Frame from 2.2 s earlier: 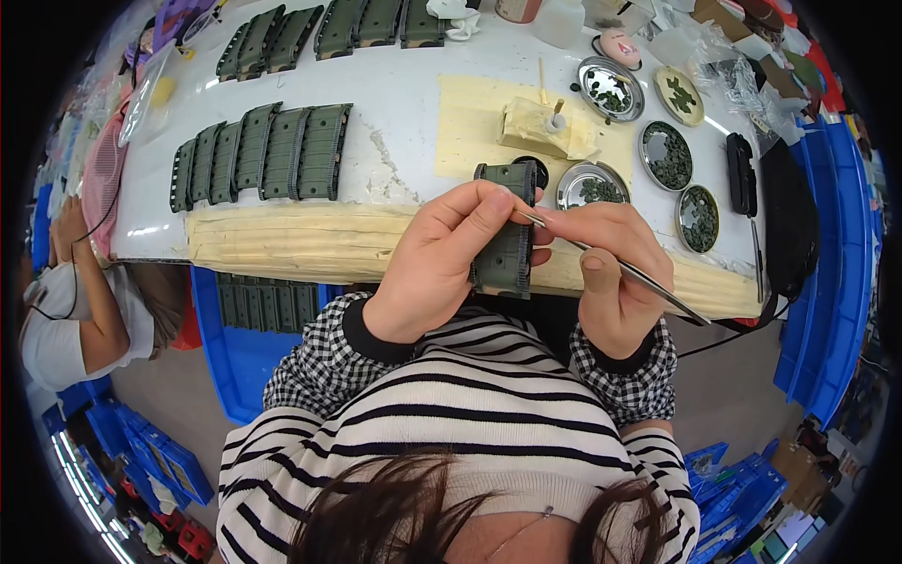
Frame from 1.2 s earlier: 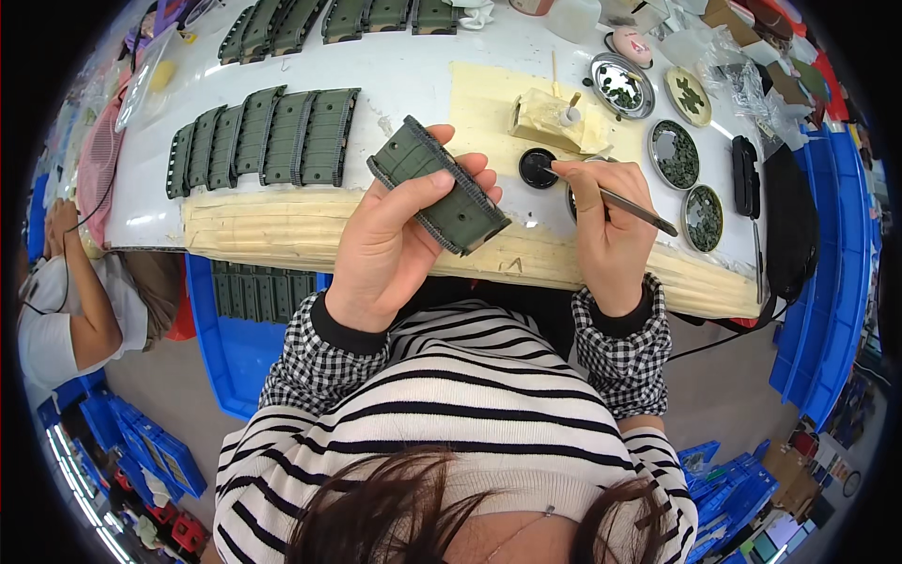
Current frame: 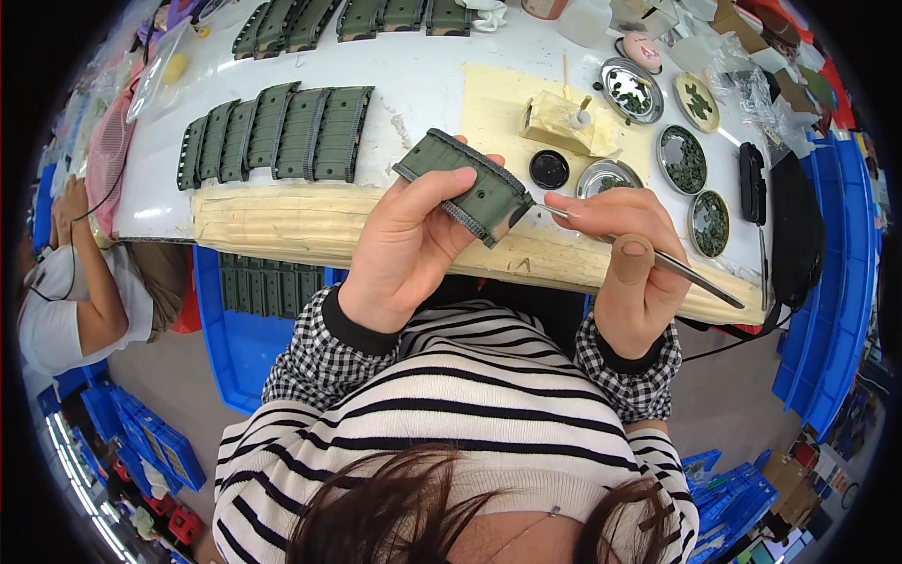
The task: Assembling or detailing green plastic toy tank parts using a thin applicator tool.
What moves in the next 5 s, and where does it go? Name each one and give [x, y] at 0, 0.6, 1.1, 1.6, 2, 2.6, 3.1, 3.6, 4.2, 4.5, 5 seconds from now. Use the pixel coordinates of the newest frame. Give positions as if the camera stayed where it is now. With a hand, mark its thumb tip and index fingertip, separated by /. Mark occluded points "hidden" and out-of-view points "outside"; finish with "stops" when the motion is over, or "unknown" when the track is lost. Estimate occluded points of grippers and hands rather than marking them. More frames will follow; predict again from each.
green camouflage toy tank hull: [464, 186] [463, 183] [466, 183] [468, 183] [468, 184] [467, 184] [466, 166] [471, 133] [485, 143] [503, 167] [500, 168]
metal tweezers: [641, 251] [612, 281] [610, 282] [600, 307] [600, 310] [599, 311] [656, 287] [653, 293] [639, 303] [609, 330] [600, 319]
right hand: [607, 231]/[577, 215] [552, 260]/[537, 241] [547, 261]/[536, 241] [532, 286]/[530, 251] [534, 289]/[528, 255] [531, 291]/[529, 256] [682, 305]/[610, 238] [670, 299]/[604, 248] [613, 305]/[589, 252] [539, 308]/[547, 255] [541, 288]/[542, 238]

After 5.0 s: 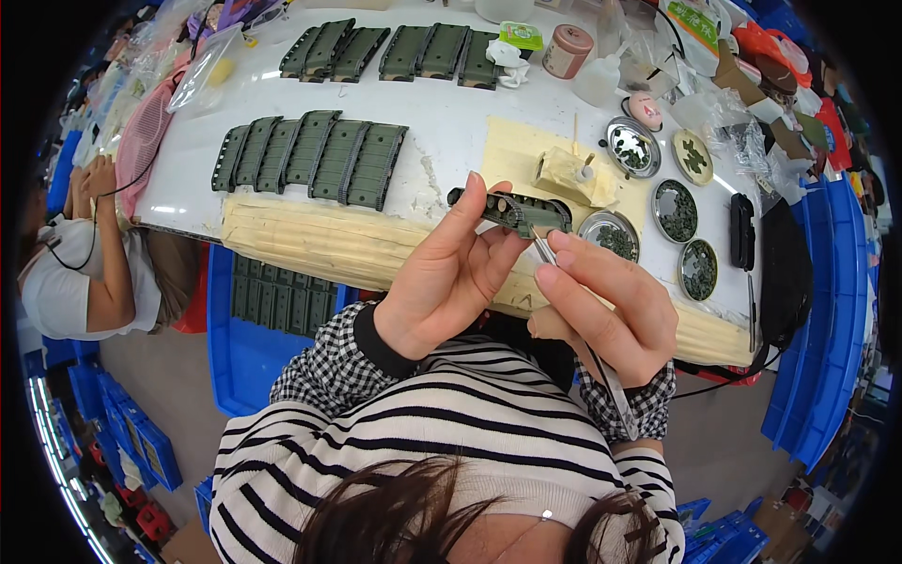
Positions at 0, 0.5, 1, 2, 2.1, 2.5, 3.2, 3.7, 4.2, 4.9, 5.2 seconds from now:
green camouflage toy tank hull: [514, 211] [513, 211] [509, 208] [540, 239] [533, 241] [527, 240] [475, 209] [438, 177] [402, 153] [375, 146] [375, 146]
green camouflage toy tank hull: [327, 48] [327, 48] [327, 48] [327, 48] [327, 48] [327, 48] [327, 48] [327, 48] [327, 48] [327, 42] [331, 5]
metal tweezers: [591, 340] [586, 338] [601, 343] [647, 250] [641, 245] [637, 246] [629, 249] [619, 278] [615, 283] [621, 301] [686, 288]
left hand: [469, 178]/[514, 191] [468, 180]/[515, 189] [464, 182]/[504, 145] [511, 277]/[523, 241] [515, 286]/[528, 254] [514, 284]/[524, 253] [467, 212]/[466, 173] [446, 208]/[417, 152] [412, 176]/[374, 144] [341, 39]/[312, 26] [329, 27]/[307, 8]
right hand: [542, 313]/[546, 269] [542, 305]/[542, 263] [536, 344]/[557, 293] [604, 230]/[621, 211] [599, 218]/[611, 204] unknown

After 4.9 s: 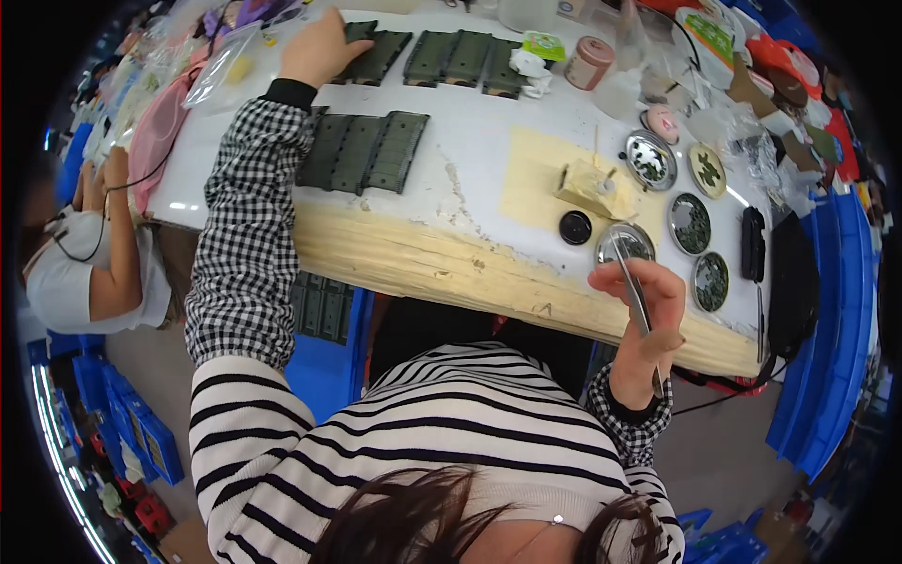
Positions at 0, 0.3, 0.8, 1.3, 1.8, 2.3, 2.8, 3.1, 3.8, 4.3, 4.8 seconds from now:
green camouflage toy tank hull: [352, 42] [361, 5] [499, 218] [535, 256] [562, 288] [558, 287] [547, 273] [501, 240] [499, 236] [505, 240] [504, 241]
metal tweezers: [640, 313] [700, 302] [686, 264] [691, 286] [658, 302] [649, 310] [667, 294] [637, 260] [646, 301] [638, 297] [634, 303]
left hand: [366, 41]/[337, 25] [359, 28]/[335, 8] [501, 206]/[512, 190] [535, 236]/[554, 247] [553, 243]/[559, 282] [548, 237]/[558, 281] [544, 246]/[567, 230] [514, 246]/[523, 197] [500, 221]/[506, 196] [504, 223]/[514, 203] [504, 225]/[513, 205]
right hand: [684, 341]/[627, 260] [683, 276]/[695, 253] [659, 246]/[653, 241] [652, 270]/[648, 251] [619, 295]/[604, 273] [605, 296]/[591, 271] [638, 271]/[616, 256] [608, 239]/[602, 231] [625, 287]/[601, 268] [611, 282]/[589, 262] [601, 286]/[585, 267]

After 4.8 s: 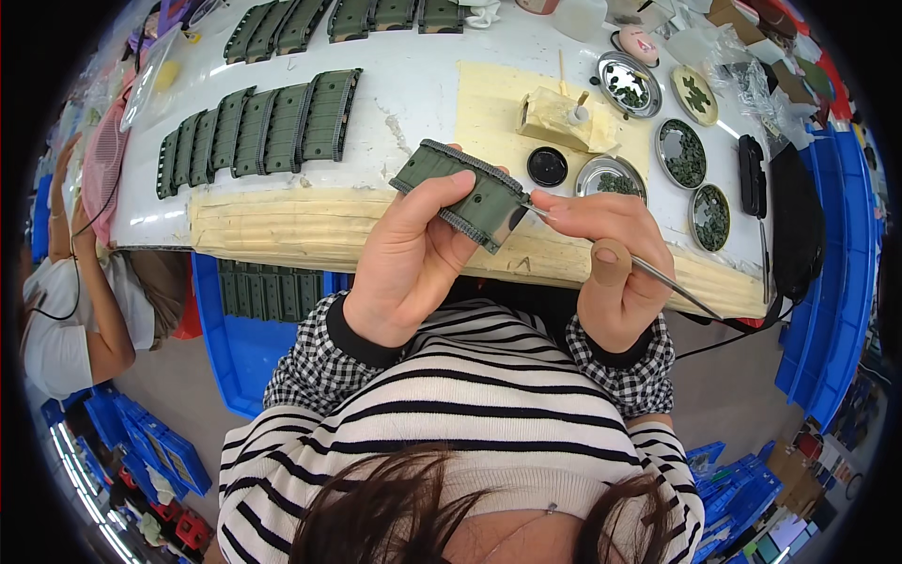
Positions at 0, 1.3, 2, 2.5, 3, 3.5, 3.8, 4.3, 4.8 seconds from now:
green camouflage toy tank hull: [461, 195] [473, 202] [472, 206] [473, 202] [464, 188] [491, 198] [524, 219] [537, 236] [537, 236]
metal tweezers: [624, 255] [639, 289] [625, 315] [619, 322] [681, 224] [669, 206] [651, 278] [633, 299] [627, 300]
left hand: [455, 177]/[466, 151] [467, 183]/[477, 155] [459, 187]/[471, 151] [462, 183]/[474, 147] [463, 181]/[466, 145] [499, 191]/[488, 127] [516, 181]/[536, 213] [521, 186]/[540, 215] [514, 183]/[540, 216]
right hand: [581, 238]/[559, 215] [569, 284]/[567, 243] [554, 295]/[558, 256] [553, 304]/[557, 264] [652, 196]/[641, 192] [639, 181]/[632, 177] [598, 252]/[608, 219] [581, 295]/[568, 232] [574, 288]/[565, 227]

